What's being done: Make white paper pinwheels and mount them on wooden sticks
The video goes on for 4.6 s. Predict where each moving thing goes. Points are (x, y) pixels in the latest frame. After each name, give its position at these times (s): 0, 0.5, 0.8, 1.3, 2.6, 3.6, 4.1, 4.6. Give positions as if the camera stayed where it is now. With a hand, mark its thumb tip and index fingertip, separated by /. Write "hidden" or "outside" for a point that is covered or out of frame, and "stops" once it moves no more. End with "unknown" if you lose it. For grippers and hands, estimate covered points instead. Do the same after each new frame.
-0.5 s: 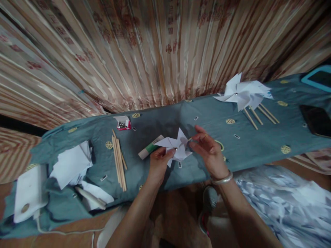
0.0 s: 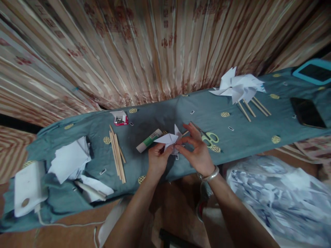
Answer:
white paper pinwheel: (172, 142) (171, 143) (172, 143) (168, 142) (175, 146) (175, 146) (162, 141) (165, 142)
small metal thumbtack: (174, 145) (172, 145) (173, 146) hidden hidden hidden (188, 142) hidden
left hand: (174, 146)/(174, 143) (173, 147)/(172, 144) (174, 148)/(173, 145) (170, 145)/(167, 142) (177, 149)/(177, 150) (178, 149)/(177, 151) (162, 142)/(161, 143) (165, 143)/(164, 142)
right hand: (176, 146)/(177, 145) (173, 147)/(175, 147) (173, 147)/(176, 149) (193, 140)/(193, 140) (178, 151)/(181, 154) (179, 151)/(181, 154) (195, 139)/(192, 138) (191, 143)/(187, 144)

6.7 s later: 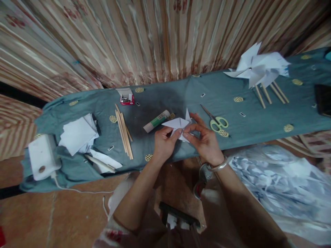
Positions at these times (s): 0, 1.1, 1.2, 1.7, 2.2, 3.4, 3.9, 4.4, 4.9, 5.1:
white paper pinwheel: (181, 126) (180, 127) (180, 127) (181, 128) (179, 127) (179, 128) (180, 129) (180, 129) (185, 132) (185, 132)
left hand: (182, 130)/(183, 131) (182, 131)/(182, 133) (182, 131)/(182, 134) (185, 131)/(181, 138) (183, 132)/(181, 133) (182, 133)/(181, 131) (184, 134)/(182, 132) (185, 134)/(181, 132) (188, 135)/(184, 135) (188, 134)/(184, 135)
right hand: (184, 133)/(184, 133) (183, 134)/(185, 134) (183, 134)/(184, 134) (184, 133)/(185, 133) (184, 134)/(184, 133) (183, 134)/(184, 135) (183, 134)/(183, 135) (185, 134)/(187, 129) (188, 137)/(189, 120) (188, 135)/(189, 122)

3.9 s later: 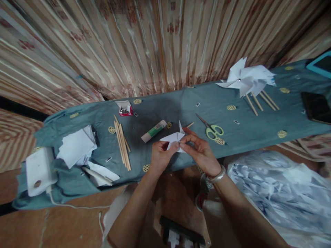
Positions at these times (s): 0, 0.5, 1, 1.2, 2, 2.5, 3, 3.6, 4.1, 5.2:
white paper pinwheel: (177, 139) (176, 139) (181, 142) (182, 142) (182, 143) (183, 144) (184, 142) (182, 142) (180, 142) (182, 145)
left hand: (180, 144)/(179, 141) (182, 143)/(178, 142) (185, 145)/(181, 145) (184, 144)/(181, 144) (181, 144)/(181, 142) (182, 145)/(182, 143) (180, 145)/(182, 143) (180, 144)/(180, 141) (181, 145)/(177, 141) (186, 147)/(183, 142)
right hand: (179, 144)/(180, 144) (181, 144)/(184, 139) (184, 147)/(185, 130) (184, 145)/(185, 132) (182, 145)/(183, 136) (182, 145)/(184, 140) (181, 144)/(184, 139) (182, 144)/(183, 136) (180, 144)/(181, 137) (185, 148)/(186, 140)

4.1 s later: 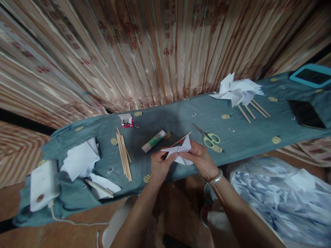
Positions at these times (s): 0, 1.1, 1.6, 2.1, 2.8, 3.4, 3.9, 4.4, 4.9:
white paper pinwheel: (179, 151) (181, 153) (192, 178) (194, 174) (193, 164) (190, 163) (188, 163) (189, 163) (195, 156)
wooden stick: (181, 139) (181, 139) (182, 139) (193, 153) (190, 161) (188, 163) (188, 164) (189, 164) (183, 183)
left hand: (180, 154)/(176, 150) (184, 155)/(181, 151) (180, 140)/(183, 137) (190, 155)/(189, 151) (191, 164)/(189, 170) (187, 166)/(188, 171) (185, 166)/(188, 169) (184, 166)/(186, 174) (186, 167)/(187, 176)
right hand: (179, 153)/(179, 145) (183, 156)/(184, 149) (196, 182)/(195, 169) (199, 179)/(197, 164) (203, 164)/(205, 157) (201, 164)/(204, 157) (200, 164)/(203, 157) (200, 164)/(203, 158) (198, 158)/(202, 151)

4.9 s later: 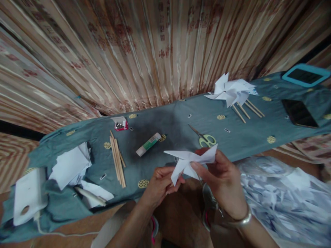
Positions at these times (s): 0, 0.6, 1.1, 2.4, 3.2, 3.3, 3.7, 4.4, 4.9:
white paper pinwheel: (189, 161) (177, 163) stops
wooden stick: (178, 188) (174, 206) (180, 205) (194, 202) (188, 203) (186, 204) (175, 203) (187, 202) (190, 202)
left hand: (181, 173)/(182, 182) (180, 185)/(181, 181) (183, 185)/(181, 184) (192, 185)/(192, 188) (188, 185)/(188, 190) (187, 185)/(188, 190) (182, 186)/(183, 191) (188, 184)/(189, 191) (190, 184)/(192, 190)
right hand: (192, 163)/(196, 155) (177, 164)/(180, 160) unknown

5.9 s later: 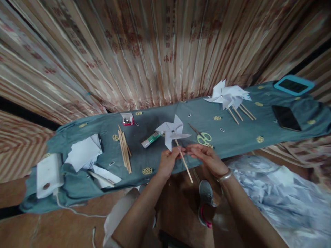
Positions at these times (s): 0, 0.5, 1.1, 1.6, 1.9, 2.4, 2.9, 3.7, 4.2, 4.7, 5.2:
white paper pinwheel: (172, 132) (179, 124) (192, 127) (195, 130) (191, 127) (190, 126) (190, 126) (188, 125) (184, 124) (185, 125) (187, 127)
wooden stick: (183, 157) (185, 150) (187, 152) (187, 153) (185, 152) (184, 150) (184, 151) (183, 151) (181, 150) (182, 151) (183, 153)
small metal thumbtack: (173, 132) (179, 124) (192, 127) (195, 130) (192, 128) (189, 126) (190, 126) (187, 125) (184, 124) (185, 125) (187, 127)
left hand: (183, 146)/(185, 151) (186, 143)/(188, 146) (190, 151)/(188, 151) (190, 155)/(188, 154) (187, 154)/(186, 152) stops
right hand: (191, 150)/(188, 149) (185, 161)/(185, 162) (209, 130)/(206, 132) (208, 125)/(209, 123) (204, 128)/(205, 126) (198, 135)/(198, 133) (195, 136)/(195, 135) (207, 127)/(205, 128) (196, 137)/(193, 139) (208, 130)/(207, 130) (207, 129)/(204, 127)

